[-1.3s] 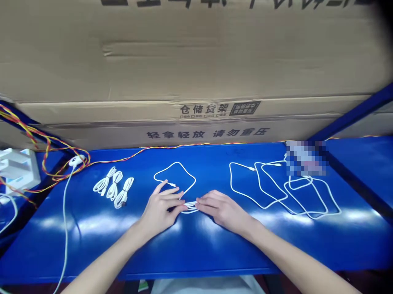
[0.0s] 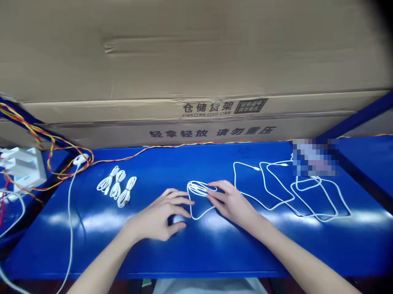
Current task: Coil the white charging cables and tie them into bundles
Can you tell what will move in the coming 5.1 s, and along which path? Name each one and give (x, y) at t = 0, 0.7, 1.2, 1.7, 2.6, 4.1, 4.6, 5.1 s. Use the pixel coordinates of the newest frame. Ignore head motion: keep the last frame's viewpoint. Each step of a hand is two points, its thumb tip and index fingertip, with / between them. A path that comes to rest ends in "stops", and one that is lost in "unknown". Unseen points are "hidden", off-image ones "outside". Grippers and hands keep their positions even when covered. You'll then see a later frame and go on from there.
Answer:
white charging cable: (199, 189) (192, 207) (195, 208) (195, 209) (197, 207) (198, 194) (199, 202) (201, 208)
black twist tie: hidden hidden hidden hidden (235, 155) (197, 199) (199, 201) (203, 207)
left hand: (184, 221)/(191, 218) (195, 221)/(197, 200) (197, 215)/(195, 205) (196, 209)/(195, 207) (194, 212)/(199, 208) (194, 200)/(201, 197) (199, 205)/(203, 205) (201, 210)/(204, 211)
right hand: (211, 196)/(204, 193) (199, 211)/(196, 209) (210, 200)/(211, 197) (199, 211)/(195, 212) (237, 154)/(235, 156) (200, 202)/(194, 204) (198, 198)/(200, 200) (205, 197)/(204, 198)

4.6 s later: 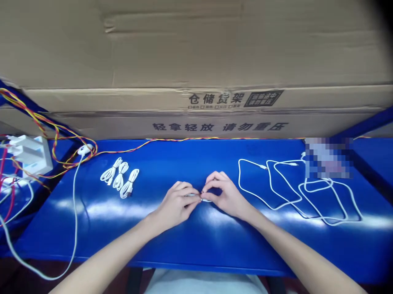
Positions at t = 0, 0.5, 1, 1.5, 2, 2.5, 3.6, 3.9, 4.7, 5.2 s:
white charging cable: (201, 198) (202, 204) (202, 202) (205, 206) (205, 207) (204, 205) (197, 210) (194, 207) (198, 213) (202, 213)
black twist tie: (201, 197) (205, 203) (205, 201) (202, 202) (204, 206) (203, 205) (201, 208) (201, 207) (202, 213) (203, 213)
left hand: (201, 200)/(205, 201) (203, 206)/(206, 207) (198, 209)/(208, 204) (199, 210)/(207, 210) (202, 210)/(206, 210) (201, 211)/(206, 210) (198, 207)/(202, 204) (199, 204)/(200, 207) (200, 210)/(201, 206) (205, 217)/(207, 216)
right hand: (201, 193)/(203, 196) (207, 193)/(206, 194) (205, 201)/(203, 198) (202, 199)/(202, 199) (205, 205)/(202, 207) (207, 208)/(202, 203) (204, 213)/(204, 214) (207, 215)/(203, 215) (205, 214)/(203, 214) (203, 213)/(202, 212)

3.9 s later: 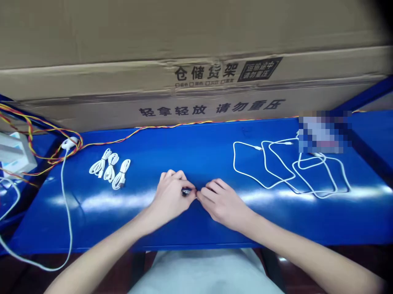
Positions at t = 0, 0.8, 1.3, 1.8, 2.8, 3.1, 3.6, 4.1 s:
white charging cable: (189, 192) (201, 202) (204, 200) (209, 200) (123, 181) stops
white charging cable: (258, 180) (258, 180) (258, 180) (258, 180) (231, 192) (209, 193) (216, 191) (206, 199)
left hand: (194, 189)/(195, 192) (195, 194)/(197, 191) (200, 200)/(202, 200) (187, 201)/(197, 197) (178, 179)/(182, 175) (153, 182)/(157, 176) (170, 167)/(174, 160) (166, 163)/(175, 162)
right hand: (203, 199)/(198, 199) (200, 198)/(199, 198) (199, 197)/(198, 196) (198, 199)/(203, 188) (193, 206)/(186, 204) (271, 166)/(264, 158) (281, 140)/(283, 142) (233, 148)/(229, 151)

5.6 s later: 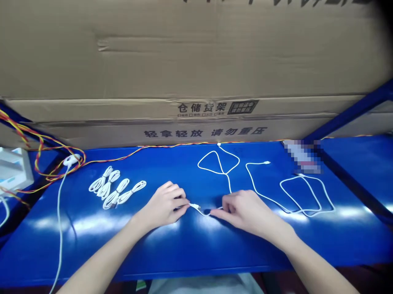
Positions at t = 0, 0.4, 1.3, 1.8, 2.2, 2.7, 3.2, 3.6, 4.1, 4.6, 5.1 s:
white charging cable: (226, 180) (223, 183) (181, 188) (194, 198) (199, 208) (198, 187) (195, 184) (199, 182) (195, 182) (193, 183) (194, 189)
left hand: (190, 205)/(191, 205) (188, 206)/(196, 209) (194, 207)/(194, 200) (197, 211)/(207, 209) (199, 204)/(205, 196) (195, 186)/(197, 180) (188, 183)/(192, 182) (188, 182)/(190, 182) (190, 185)/(192, 182) (192, 188)/(193, 183) (183, 175)/(185, 164)
right hand: (214, 208)/(229, 215) (226, 198)/(221, 196) (207, 209)/(202, 210) (211, 194)/(207, 196) (205, 198)/(202, 202) (203, 189)/(204, 179) (211, 175)/(211, 174) (216, 172)/(214, 174) (198, 183)/(195, 177) (202, 186)/(199, 182) (199, 188)/(198, 190)

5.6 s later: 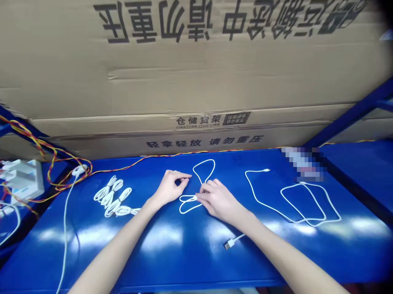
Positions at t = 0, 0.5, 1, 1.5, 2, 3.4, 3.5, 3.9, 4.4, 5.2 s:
white charging cable: (193, 198) (195, 198) (196, 202) (195, 196) (196, 195) (195, 205) stops
left hand: (189, 177)/(193, 173) (193, 205)/(197, 200) (202, 170)/(201, 158) (184, 193)/(187, 182) (189, 202)/(197, 196) (189, 206)/(194, 203) (190, 207)/(195, 204) (190, 208)/(197, 204) stops
right hand: (198, 197)/(198, 201) (199, 199)/(197, 198) (199, 205)/(198, 205) (203, 198)/(202, 199) (203, 195)/(201, 198) (199, 189)/(192, 175) (198, 192)/(194, 171) (219, 183)/(212, 178) (211, 182)/(206, 178) (203, 215)/(198, 206)

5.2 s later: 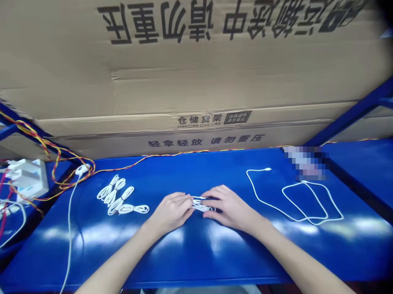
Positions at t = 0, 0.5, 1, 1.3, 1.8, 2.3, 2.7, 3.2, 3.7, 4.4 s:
white charging cable: (198, 203) (194, 201) (196, 203) (197, 202) (191, 191) (193, 189) (197, 193) (199, 193) (193, 187) (195, 192)
black twist tie: hidden hidden hidden hidden (232, 167) (198, 194) (201, 194) (202, 197) (200, 200) (197, 201)
left hand: (193, 208)/(197, 205) (192, 208)/(196, 205) (193, 211)/(198, 207) (192, 209)/(198, 208) (189, 195)/(191, 195) (191, 190)/(191, 188) (196, 198)/(200, 199) (198, 201)/(201, 201) (190, 187)/(191, 187) (192, 195)/(196, 196)
right hand: (204, 213)/(199, 205) (207, 207)/(198, 202) (203, 206)/(198, 207) (225, 175)/(222, 172) (232, 168)/(231, 169) (200, 194)/(199, 198) (203, 192)/(201, 194) (203, 200)/(202, 194) (199, 198)/(209, 197) (200, 201)/(217, 206)

